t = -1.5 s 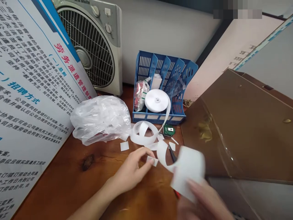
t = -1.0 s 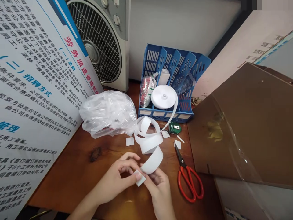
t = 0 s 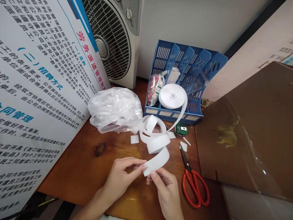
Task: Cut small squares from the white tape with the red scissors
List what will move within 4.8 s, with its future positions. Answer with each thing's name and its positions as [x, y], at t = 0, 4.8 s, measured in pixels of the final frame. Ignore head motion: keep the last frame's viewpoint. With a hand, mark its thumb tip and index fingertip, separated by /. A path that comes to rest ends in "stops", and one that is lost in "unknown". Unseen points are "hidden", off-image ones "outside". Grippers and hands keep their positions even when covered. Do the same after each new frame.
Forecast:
long white tape strip: [158, 149] [173, 139]
left hand: [145, 167]/[148, 164] [133, 137]/[134, 138]

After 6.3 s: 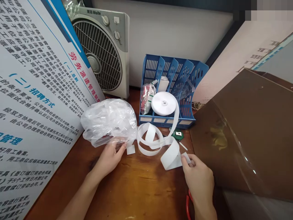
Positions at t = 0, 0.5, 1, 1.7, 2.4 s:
long white tape strip: [167, 147] [165, 150] [163, 150] [148, 156] [152, 155]
small white tape square: hidden [137, 149] [135, 154] [140, 192] [143, 181]
left hand: [127, 143]/[128, 142] [132, 150]/[134, 152] [132, 155]/[133, 158] [136, 190]/[133, 192] [144, 180]/[143, 170]
right hand: [183, 157]/[184, 161] [183, 163]/[185, 165] [187, 163]/[188, 165] [147, 178]/[159, 173] [149, 180]/[146, 177]

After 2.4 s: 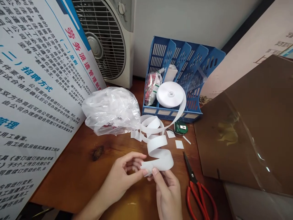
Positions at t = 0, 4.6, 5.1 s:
long white tape strip: [158, 147] [156, 149] [173, 142]
small white tape square: [146, 172] [138, 174] hidden
left hand: [148, 170]/[146, 161] [143, 171]/[143, 171] [130, 140]/[130, 140]

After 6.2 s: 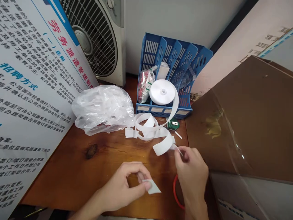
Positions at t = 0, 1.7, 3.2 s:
long white tape strip: [161, 139] [171, 136] [165, 147]
small white tape square: [152, 187] [144, 166] [140, 172]
left hand: [151, 184]/[150, 185] [145, 163]/[143, 165] [142, 165]/[143, 163]
right hand: [178, 150]/[179, 151] [185, 156]/[180, 148] [144, 166]/[142, 163]

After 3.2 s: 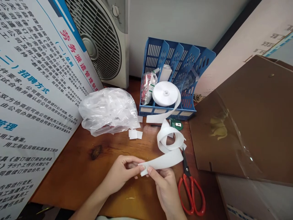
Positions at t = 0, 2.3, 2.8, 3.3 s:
red-handled scissors: [189, 182] hidden hidden [167, 188]
small white tape square: [144, 173] [142, 175] [142, 173] [134, 147]
left hand: [146, 167]/[147, 164] [144, 171]/[146, 172] [144, 169]/[145, 169] [134, 145]/[135, 145]

